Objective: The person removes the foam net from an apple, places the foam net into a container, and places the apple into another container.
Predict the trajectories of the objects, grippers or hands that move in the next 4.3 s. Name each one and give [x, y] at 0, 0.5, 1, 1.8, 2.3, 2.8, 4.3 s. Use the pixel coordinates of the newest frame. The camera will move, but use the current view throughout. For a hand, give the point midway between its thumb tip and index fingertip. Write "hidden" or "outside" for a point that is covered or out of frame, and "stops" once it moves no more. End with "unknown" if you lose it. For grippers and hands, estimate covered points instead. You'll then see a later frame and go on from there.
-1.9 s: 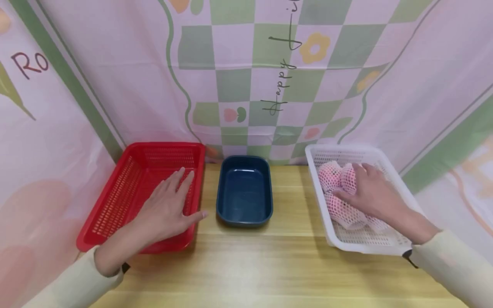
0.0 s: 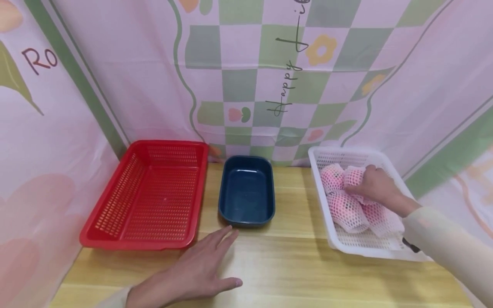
red apple: [356, 181] [354, 173] [339, 178] [308, 221] [293, 246] [288, 255] [275, 265]
white foam net: [355, 179] [354, 171] [339, 176] [306, 219] [292, 244] [286, 253] [273, 263]
left hand: [251, 255] [251, 261] [249, 257] [244, 252] [249, 255] [255, 256] [269, 256]
right hand: [367, 186] [365, 176] [344, 179] [314, 219] [300, 246] [294, 253] [279, 264]

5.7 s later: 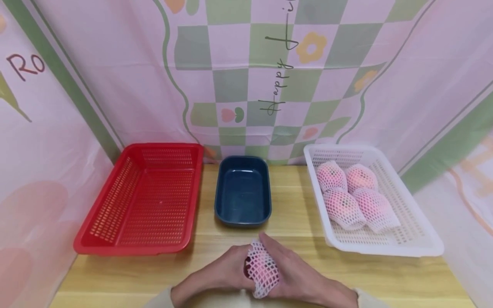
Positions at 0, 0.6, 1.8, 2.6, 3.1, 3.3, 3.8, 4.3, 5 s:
red apple: [261, 268] [258, 267] [245, 259] [228, 256] [210, 239] [204, 230] [186, 204] [174, 183] [160, 167]
white foam net: [263, 269] [261, 268] [257, 260] [272, 224] [259, 189] [254, 180] [247, 172] [243, 172] [242, 177]
left hand: [272, 272] [269, 269] [262, 259] [244, 252] [229, 235] [221, 228] [202, 201] [189, 179] [174, 159]
right hand: [267, 260] [266, 260] [281, 257] [292, 219] [279, 183] [273, 174] [265, 166] [258, 167] [258, 169]

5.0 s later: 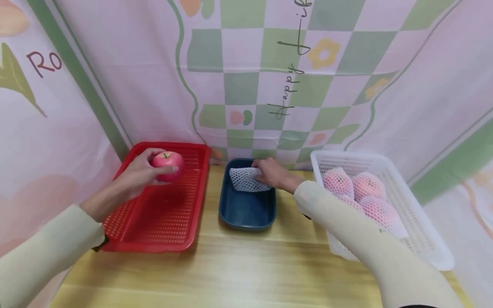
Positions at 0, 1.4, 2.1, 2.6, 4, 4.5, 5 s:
red apple: [167, 166] [164, 165] [161, 168] [160, 169] stops
white foam net: [351, 216] [351, 216] [351, 216] [351, 216] [345, 213] [344, 213] [343, 208]
left hand: [182, 159] [180, 164] [177, 167] [169, 165] stops
right hand: [264, 172] [327, 175] [360, 206] [355, 212] [350, 214] [350, 215] [356, 207]

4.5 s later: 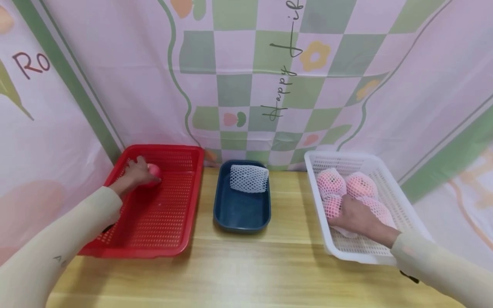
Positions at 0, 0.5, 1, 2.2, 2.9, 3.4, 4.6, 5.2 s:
red apple: [337, 211] [337, 208] [345, 198] [314, 207] [291, 228] [281, 245] [268, 267] [266, 268]
white foam net: [337, 213] [337, 208] [343, 198] [311, 206] [288, 227] [278, 244] [265, 266] [263, 267]
left hand: [159, 168] [163, 169] [162, 167] [193, 171] [212, 187] [225, 206] [247, 249] [253, 259]
right hand: [344, 215] [349, 207] [355, 203] [321, 206] [301, 228] [291, 245] [276, 268] [274, 269]

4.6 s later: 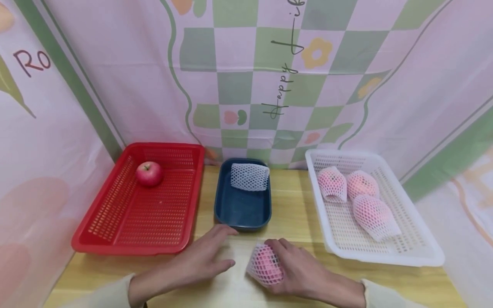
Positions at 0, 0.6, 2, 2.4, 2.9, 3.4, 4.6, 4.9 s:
red apple: [268, 265] [266, 267] [263, 269] [262, 268] [260, 269] [254, 270] [247, 262] [244, 262]
left hand: [247, 247] [254, 258] [260, 266] [265, 267] [267, 267] [269, 270] [263, 262] [263, 261]
right hand: [277, 266] [275, 268] [271, 269] [269, 267] [267, 264] [266, 265] [270, 259] [272, 255]

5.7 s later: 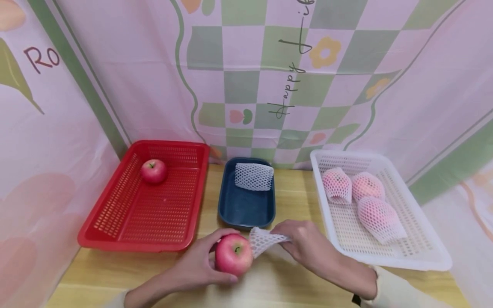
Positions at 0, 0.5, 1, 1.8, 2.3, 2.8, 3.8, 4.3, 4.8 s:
red apple: [233, 255] [222, 245] [208, 224] [189, 184] [179, 165] [181, 166] [186, 171] stops
white foam net: [266, 241] [268, 222] [260, 211] [250, 207] [248, 206] [253, 202] stops
left hand: [249, 253] [237, 243] [224, 222] [202, 180] [194, 162] [192, 161] [195, 168] stops
right hand: [283, 238] [283, 219] [275, 207] [264, 204] [259, 195] [273, 191] [314, 181] [342, 180] [370, 189]

